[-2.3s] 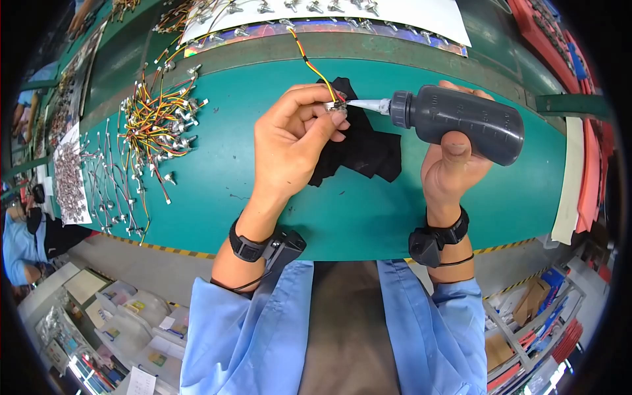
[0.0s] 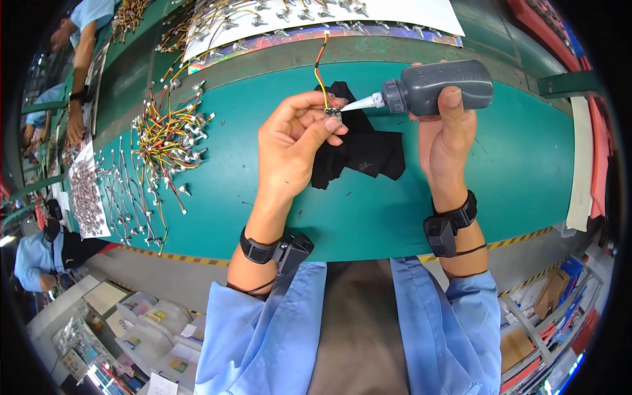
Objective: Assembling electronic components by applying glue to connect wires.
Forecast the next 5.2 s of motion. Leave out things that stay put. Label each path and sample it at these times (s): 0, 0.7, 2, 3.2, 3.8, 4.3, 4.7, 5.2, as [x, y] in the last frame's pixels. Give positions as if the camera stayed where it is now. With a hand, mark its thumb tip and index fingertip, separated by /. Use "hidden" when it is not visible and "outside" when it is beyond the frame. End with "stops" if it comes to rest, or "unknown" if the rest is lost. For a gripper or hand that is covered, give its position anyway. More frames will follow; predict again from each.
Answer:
dark grey glue bottle with nozzle: [434, 87] [464, 62] [495, 101] [498, 104] [474, 81] [473, 83] [485, 98] [483, 97]
potentiometer with yellow, red and black wires: [320, 81] [298, 69] outside hidden hidden hidden hidden hidden
left hand: [333, 119]/[328, 98] [314, 103]/[308, 86] outside outside [185, 207]/[188, 207] [195, 177]/[185, 169] [210, 180]/[204, 165] [185, 196]/[172, 188]
right hand: [457, 90]/[436, 64] [493, 61]/[467, 54] [517, 101]/[489, 87] [522, 102]/[499, 94] [495, 79]/[464, 70] [497, 81]/[465, 68] [506, 95]/[475, 83] [503, 94]/[476, 82]

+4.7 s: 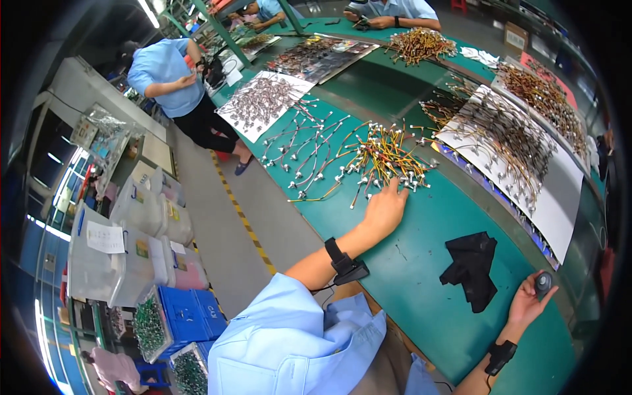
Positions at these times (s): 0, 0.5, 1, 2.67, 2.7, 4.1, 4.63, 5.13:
dark grey glue bottle with nozzle: [543, 283] [542, 282] hidden [541, 278] [541, 279] [525, 268] stops
potentiometer with yellow, red and black wires: hidden [383, 183] [352, 136] [482, 216] [482, 217] [478, 219] stops
left hand: [395, 203]/[401, 193] [384, 193]/[384, 182] [339, 145]/[338, 127] [480, 237]/[483, 231] [481, 238]/[483, 231] [478, 246]/[481, 242] stops

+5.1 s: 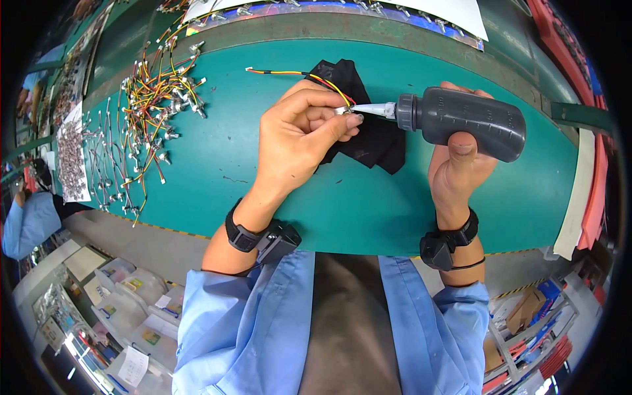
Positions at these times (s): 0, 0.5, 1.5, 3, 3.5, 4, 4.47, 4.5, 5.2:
dark grey glue bottle with nozzle: [459, 118] [461, 122] [463, 117] [462, 76] [502, 79] [506, 80] [507, 73] [506, 74] [500, 90]
potentiometer with yellow, red and black wires: [312, 76] [314, 76] [318, 73] [330, 61] outside hidden outside outside hidden
left hand: [348, 120]/[345, 107] [349, 120]/[346, 107] [346, 116]/[346, 104] [342, 102]/[343, 73] [323, 7]/outside unknown
right hand: [464, 145]/[473, 85] [462, 149]/[476, 89] [457, 137]/[479, 88] [494, 73]/[469, 67] [523, 83]/[502, 69] [524, 86]/[506, 68] [527, 83]/[504, 62] [526, 84]/[503, 63] [521, 94]/[503, 81]

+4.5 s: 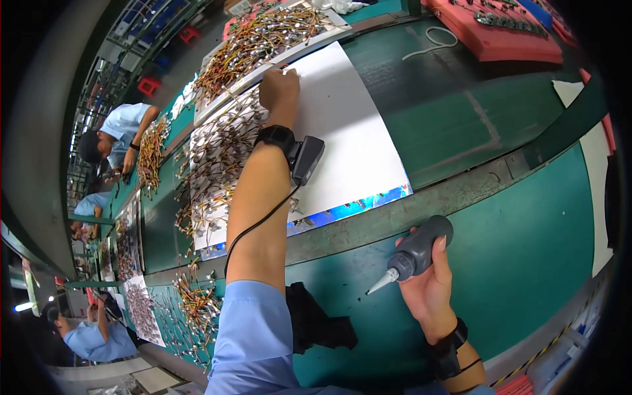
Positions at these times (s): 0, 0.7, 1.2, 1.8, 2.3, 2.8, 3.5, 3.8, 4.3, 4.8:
dark grey glue bottle with nozzle: [419, 249] [411, 276] [409, 285] [420, 283] [412, 288] [377, 309] [341, 346] [333, 352] stops
potentiometer with yellow, red and black wires: hidden hidden hidden [203, 335] [210, 337] [252, 324] [263, 311] stops
left hand: [292, 75]/[282, 76] [184, 282]/[198, 272] [217, 360]/[216, 355] [222, 348]/[216, 343] [226, 352]/[234, 348] [271, 344]/[276, 340] [288, 338]/[286, 331] stops
right hand: [448, 239]/[418, 229] [436, 266]/[410, 268] [434, 281]/[400, 275] [443, 278]/[412, 270] [435, 285]/[406, 276] [399, 312]/[371, 293] [339, 370]/[354, 316] [327, 377]/[346, 321] stops

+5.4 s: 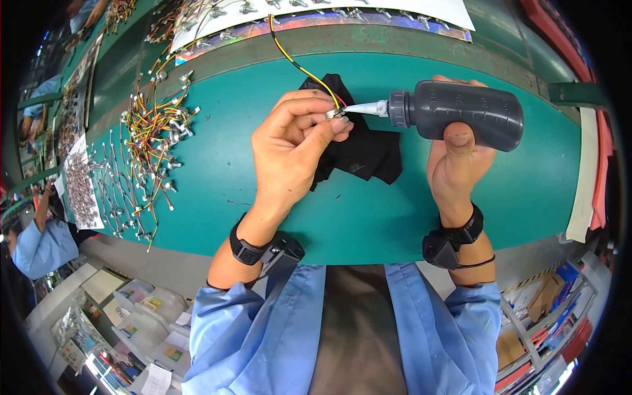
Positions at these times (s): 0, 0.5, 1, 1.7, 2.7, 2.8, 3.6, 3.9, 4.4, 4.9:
dark grey glue bottle with nozzle: [457, 112] [461, 109] [460, 107] [479, 64] [481, 57] [480, 61] [489, 77] stops
potentiometer with yellow, red and black wires: [302, 69] [304, 69] [303, 64] [273, 28] outside hidden hidden hidden hidden hidden
left hand: [334, 122]/[332, 108] [333, 122]/[331, 107] [332, 121]/[331, 106] [300, 72]/[293, 50] outside outside [174, 193]/[164, 188] [180, 149]/[168, 143] [176, 156]/[165, 145] [88, 188]/[87, 170]
right hand: [451, 131]/[470, 78] [455, 129]/[473, 78] [463, 127]/[468, 73] [507, 64]/[478, 50] [505, 63]/[474, 43] [506, 65]/[475, 45] [517, 80]/[485, 60] [517, 80]/[483, 60] [515, 79]/[480, 60] [516, 81]/[485, 63]

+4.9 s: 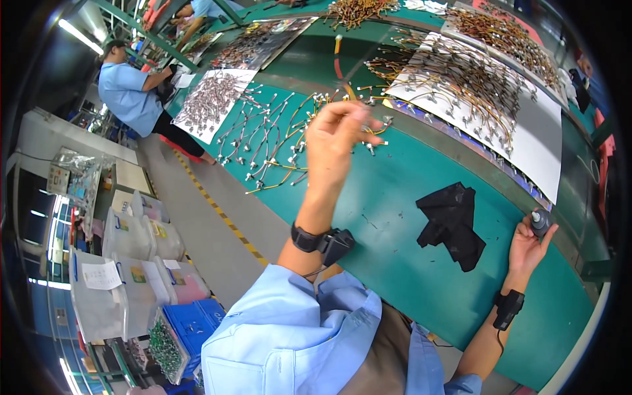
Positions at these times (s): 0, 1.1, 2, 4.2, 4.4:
dark grey glue bottle with nozzle: [539, 222] [520, 215] [519, 216] [519, 225] [524, 224]
potentiometer with yellow, red and black wires: [343, 79] [452, 155] [461, 165] [474, 173] [473, 170]
left hand: [365, 113]/[365, 105] [459, 190]/[462, 180] [459, 198]/[460, 189] [459, 204]/[465, 199] [459, 201]/[463, 197]
right hand: [555, 228]/[543, 212] [539, 220]/[526, 206] [534, 220]/[523, 202] [516, 233]/[530, 213] unknown

